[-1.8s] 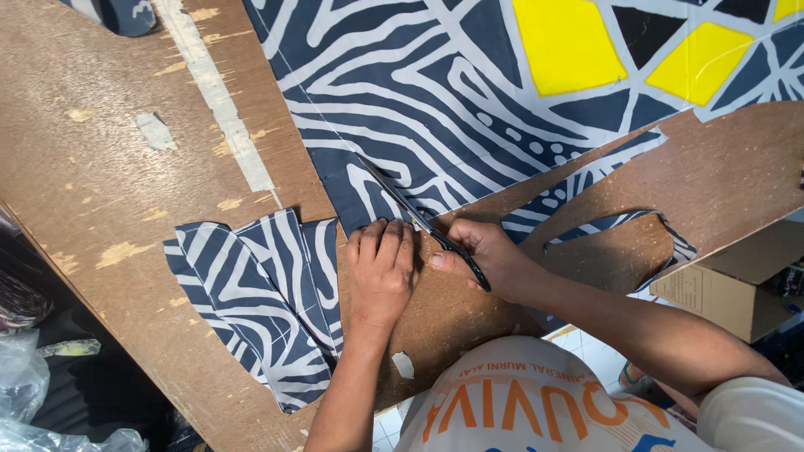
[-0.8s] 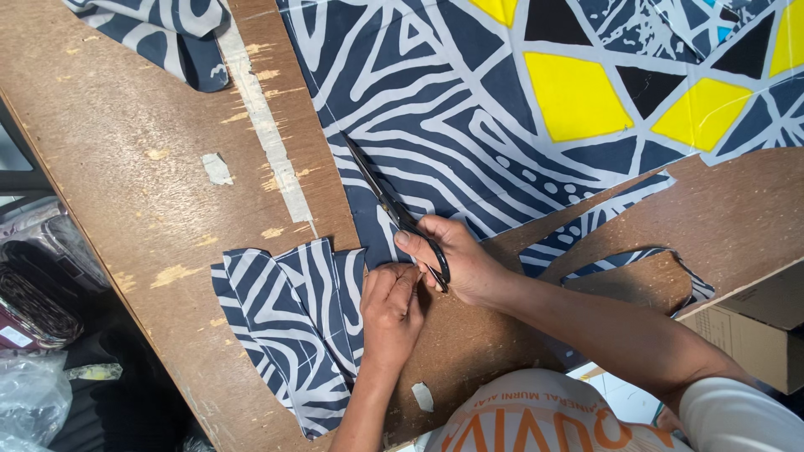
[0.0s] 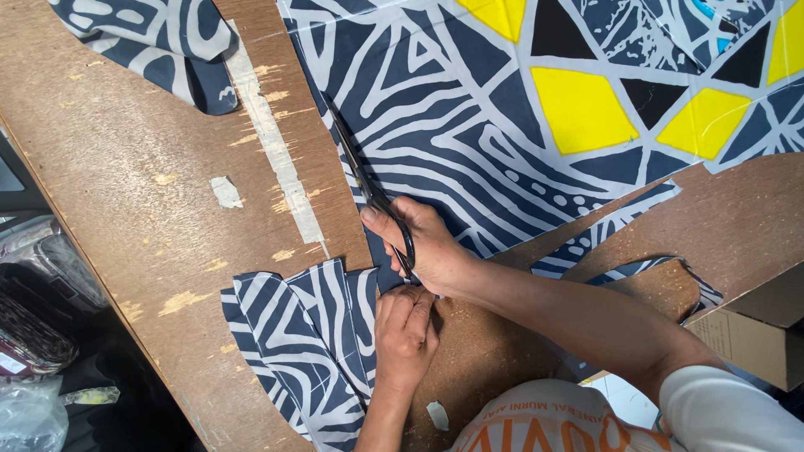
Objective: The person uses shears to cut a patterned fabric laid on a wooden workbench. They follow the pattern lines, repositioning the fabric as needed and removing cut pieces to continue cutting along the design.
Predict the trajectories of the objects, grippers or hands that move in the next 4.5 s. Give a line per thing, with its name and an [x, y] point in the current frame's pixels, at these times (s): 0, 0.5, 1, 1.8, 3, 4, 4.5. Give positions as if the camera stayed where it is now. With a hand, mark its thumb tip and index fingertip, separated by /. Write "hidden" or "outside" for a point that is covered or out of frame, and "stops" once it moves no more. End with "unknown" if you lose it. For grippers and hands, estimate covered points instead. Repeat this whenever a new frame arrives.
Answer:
black tailor's shears: [373, 197] [355, 163] [336, 131] [350, 140] [584, 234] [660, 249] [675, 251]
navy and white fabric edge strip: [381, 257] [398, 267] [395, 257] [396, 267] [630, 298] [459, 254] [617, 272]
dotted navy and white fabric scrap: [603, 227] [603, 227] [603, 227] [603, 227] [603, 227] [466, 229] [614, 262]
curved navy and white fabric scrap: [653, 261] [653, 261] [653, 261] [653, 261] [653, 261] [497, 266] [608, 286]
left hand: [425, 311]/[431, 291] [438, 318]/[445, 296] [438, 319]/[445, 297] [429, 328]/[436, 310] [558, 264]/[555, 266] [425, 255]/[420, 245] [630, 194]/[647, 176]
right hand: [369, 212]/[377, 231] [352, 176]/[364, 200] [330, 136]/[348, 168] [349, 144]/[374, 177] [579, 265]/[582, 269] [655, 263]/[648, 268] [674, 268]/[661, 273]

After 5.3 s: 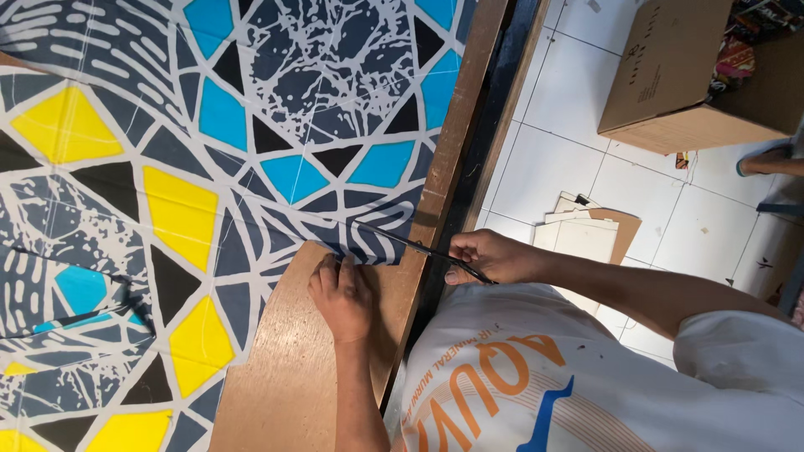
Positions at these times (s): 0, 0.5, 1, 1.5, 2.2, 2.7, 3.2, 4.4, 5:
black tailor's shears: [433, 254] [467, 242] [547, 159] [565, 141] [548, 143] [553, 136] [527, 123] [534, 95] [541, 88]
left hand: [353, 269]/[349, 255] [363, 264]/[358, 246] [452, 184]/[448, 162] [466, 168]/[462, 152] [485, 161]/[478, 143] [490, 155]/[486, 139] [493, 153]/[488, 134] [523, 129]/[500, 113] [529, 129]/[516, 103]
right hand: [448, 283]/[462, 273] [476, 280]/[485, 273] [556, 182]/[572, 183] [591, 154]/[600, 153] [582, 159]/[589, 148] [583, 153]/[594, 141] [559, 139]/[571, 127] [575, 108]/[581, 92] [580, 96]/[587, 82]

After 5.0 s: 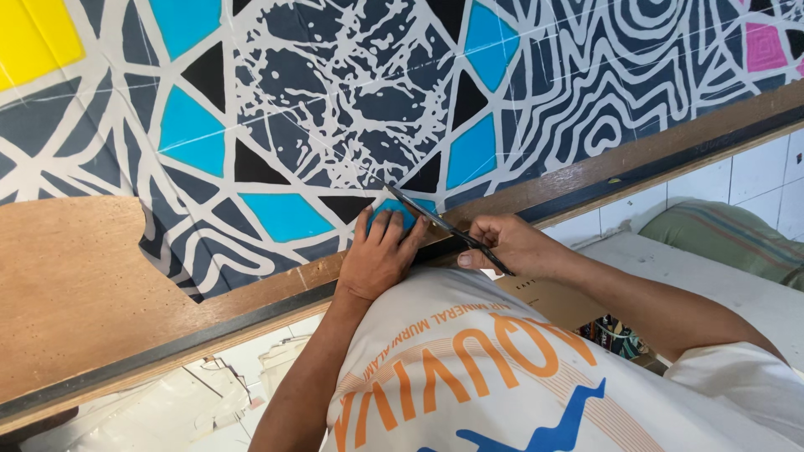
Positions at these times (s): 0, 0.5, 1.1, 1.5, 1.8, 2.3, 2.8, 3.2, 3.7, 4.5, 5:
black tailor's shears: [447, 227] [439, 224] [429, 208] [420, 201] [411, 194] [397, 189] [386, 184] [378, 183] [360, 176] [325, 144] [409, 102]
left hand: [413, 243]/[423, 217] [427, 246]/[418, 215] [435, 245]/[430, 216] [436, 243]/[433, 220] [440, 240]/[432, 220] [443, 244]/[436, 231] [352, 196]/[325, 160] [369, 195]/[320, 149] [372, 199]/[332, 150] [373, 207]/[334, 151] [398, 203]/[351, 155]
right hand: [460, 263]/[475, 256] [461, 263]/[475, 255] [450, 244]/[464, 238] [434, 233]/[453, 229] [424, 225]/[442, 223] [404, 216]/[424, 222] [390, 215]/[407, 220] [378, 214]/[396, 218] [357, 208]/[370, 214] [327, 182]/[343, 197] [423, 133]/[449, 125]

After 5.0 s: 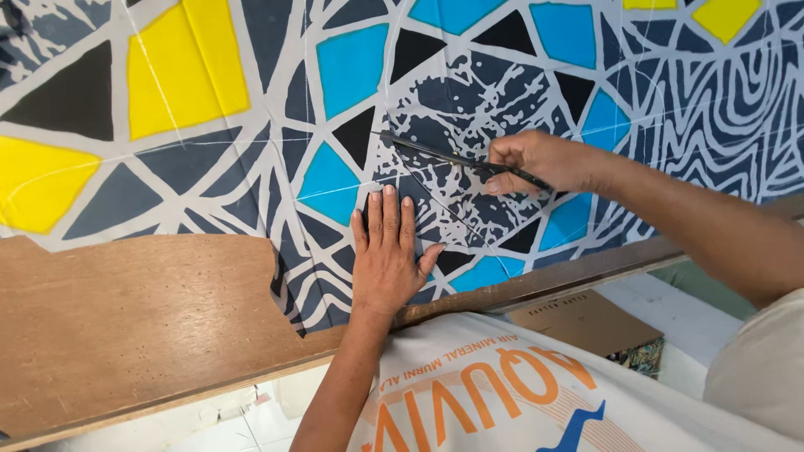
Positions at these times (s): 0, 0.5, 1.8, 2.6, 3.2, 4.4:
black tailor's shears: [471, 163] [481, 145] [400, 128] [333, 110] [320, 102] [252, 80]
left hand: [441, 247]/[405, 200] [468, 248]/[434, 200] [477, 238]/[448, 191] [479, 231]/[455, 184] [310, 156]/[241, 145] [340, 140]/[287, 129]
right hand: [483, 191]/[501, 187] [503, 170]/[522, 156] [428, 153]/[450, 138] [362, 129]/[386, 118] [345, 117]/[369, 107] [283, 91]/[296, 62]

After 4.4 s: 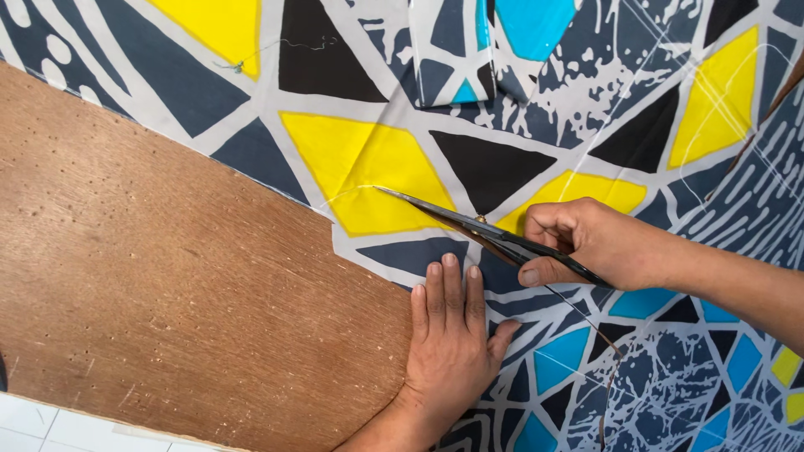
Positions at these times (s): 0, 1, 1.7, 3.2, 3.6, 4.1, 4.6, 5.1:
black tailor's shears: [492, 234] [483, 175] [458, 141] outside [516, 420] [521, 396] [547, 376] [558, 340]
yellow-tipped navy fabric scrap: [408, 247] [408, 247] [408, 247] [442, 301] [470, 310] [481, 303] [497, 303] [490, 300]
left hand: [515, 329]/[470, 273] [522, 332]/[483, 280] [518, 325]/[482, 273] [466, 339]/[478, 316] [522, 344]/[540, 326] [519, 338]/[543, 324] [531, 343]/[552, 328] [515, 344]/[545, 330]
right hand: [523, 280]/[550, 262] [552, 215]/[554, 173] [532, 177]/[529, 123] outside outside [512, 426]/[506, 422] [544, 407]/[525, 400] [547, 373]/[539, 377]

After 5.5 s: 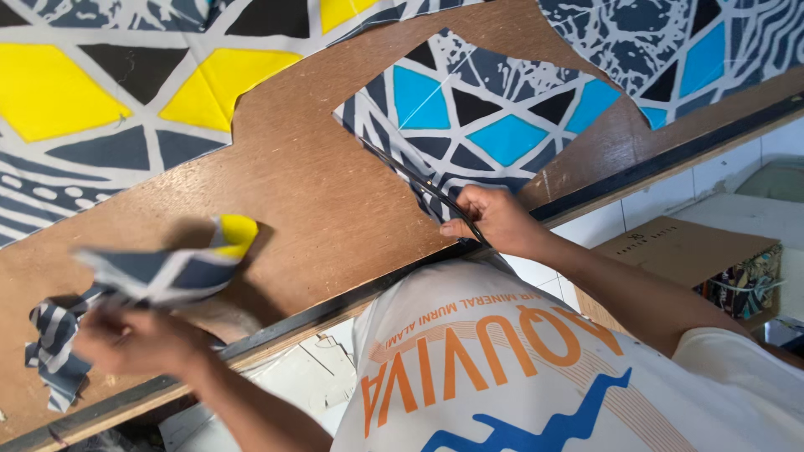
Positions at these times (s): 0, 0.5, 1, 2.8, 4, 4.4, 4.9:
black tailor's shears: [433, 192] [571, 151] [597, 157] [483, 175] [564, 252] [651, 259] [651, 219]
fabric panel with blue diamonds: [475, 123] [478, 111] [517, 90] outside hidden hidden hidden
yellow-tipped navy fabric scrap: [176, 266] [143, 294] [143, 294] [143, 294] [188, 279] [186, 303] [186, 303]
left hand: [121, 301]/[113, 304] [357, 97]/[322, 74] [441, 113]/[439, 107] outside [225, 279]/[198, 280] [469, 209]/[461, 176] [553, 33]/outside
right hand: [445, 229]/[458, 220] [557, 194]/[563, 199] [579, 188]/[583, 197] [477, 194]/[480, 211] [555, 283]/[556, 290] [648, 291]/[640, 293] [650, 252]/[641, 260]

